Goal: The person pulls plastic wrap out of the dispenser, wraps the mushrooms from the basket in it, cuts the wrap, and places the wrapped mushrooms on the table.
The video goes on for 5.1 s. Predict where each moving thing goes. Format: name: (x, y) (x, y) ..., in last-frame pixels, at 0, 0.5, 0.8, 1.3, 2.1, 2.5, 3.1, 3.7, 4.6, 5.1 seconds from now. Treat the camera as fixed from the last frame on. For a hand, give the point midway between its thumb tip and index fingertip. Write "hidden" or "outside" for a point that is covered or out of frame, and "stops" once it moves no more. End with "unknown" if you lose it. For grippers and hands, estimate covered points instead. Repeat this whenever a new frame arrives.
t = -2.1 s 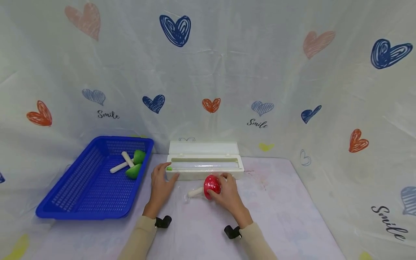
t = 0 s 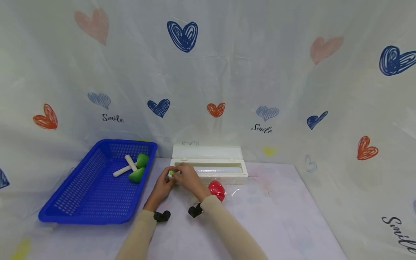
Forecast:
green sliding cutter: (171, 173) (172, 173) (174, 172) (185, 173) (186, 173) (188, 173) (194, 173) (203, 174) (210, 174) (223, 173)
right hand: (169, 174) (171, 174) (173, 175) (182, 176) (182, 176) (185, 176) (191, 176) (200, 176) (207, 176) (221, 177)

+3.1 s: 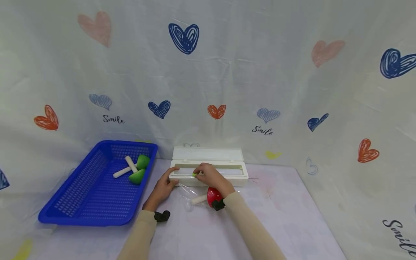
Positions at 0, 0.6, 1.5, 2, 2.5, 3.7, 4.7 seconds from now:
green sliding cutter: (194, 175) (203, 175) (210, 175) (224, 175) (227, 175) (230, 175) (231, 175)
right hand: (191, 177) (201, 177) (208, 178) (221, 178) (225, 178) (228, 178) (231, 178)

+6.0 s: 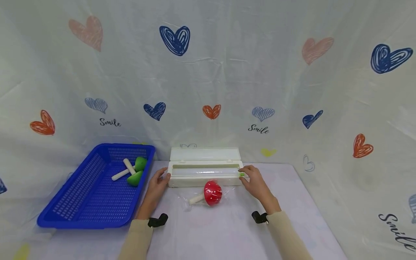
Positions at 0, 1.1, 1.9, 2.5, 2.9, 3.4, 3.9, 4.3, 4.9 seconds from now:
red toy mushroom: (209, 194) (206, 206) (204, 204) (206, 206) (205, 200) (210, 203) (214, 201) (224, 199) (253, 194)
clear plastic wrap sheet: (203, 195) (204, 207) (203, 206) (204, 207) (203, 201) (207, 205) (212, 203) (221, 201) (250, 195)
left hand: (165, 172) (192, 213) (189, 209) (187, 211) (186, 209) (191, 211) (195, 212) (205, 210) (234, 207)
right hand: (237, 177) (215, 205) (213, 201) (215, 196) (213, 197) (220, 195) (223, 194) (233, 193) (263, 188)

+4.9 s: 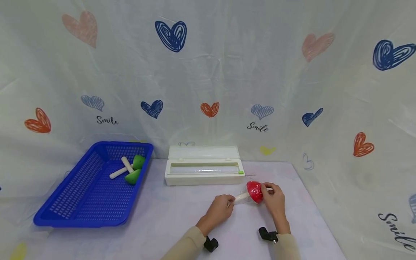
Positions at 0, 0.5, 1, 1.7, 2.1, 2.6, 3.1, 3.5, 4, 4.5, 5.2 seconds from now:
red toy mushroom: (252, 193) (267, 186) (272, 184) (264, 183) (272, 183) stops
clear plastic wrap sheet: (249, 194) (265, 188) (269, 188) (261, 187) (270, 185) stops
left hand: (233, 205) (249, 205) (258, 205) (228, 187) (193, 175) (183, 178) (182, 173) stops
right hand: (262, 187) (277, 181) (283, 179) (263, 170) (234, 166) (223, 175) (224, 172) (223, 171) (224, 167) (225, 168) (227, 169)

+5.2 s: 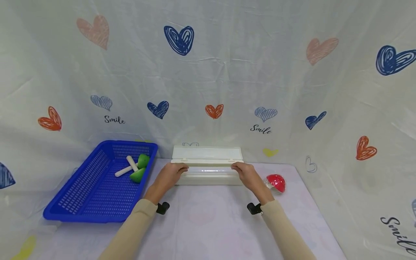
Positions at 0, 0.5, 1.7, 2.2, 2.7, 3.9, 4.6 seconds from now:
clear plastic wrap sheet: (209, 170) (210, 169) (211, 173) (211, 174) (212, 177) (209, 199) (206, 206)
left hand: (185, 170) (185, 170) (183, 177) (183, 180) (182, 184) (179, 219) (180, 233)
right hand: (230, 169) (231, 169) (235, 176) (237, 181) (238, 183) (237, 217) (230, 222)

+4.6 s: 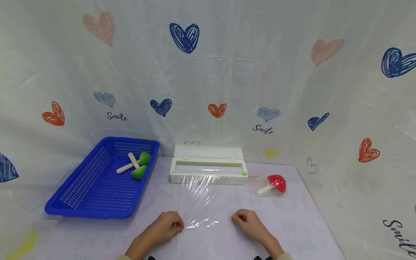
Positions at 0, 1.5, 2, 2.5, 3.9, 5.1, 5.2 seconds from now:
green toy mushroom: (138, 169) (138, 169) (138, 169) (138, 169) (133, 172) (149, 154) (152, 154)
left hand: (181, 231) (156, 176) (143, 150) (128, 156) (123, 173) (138, 156) (140, 156)

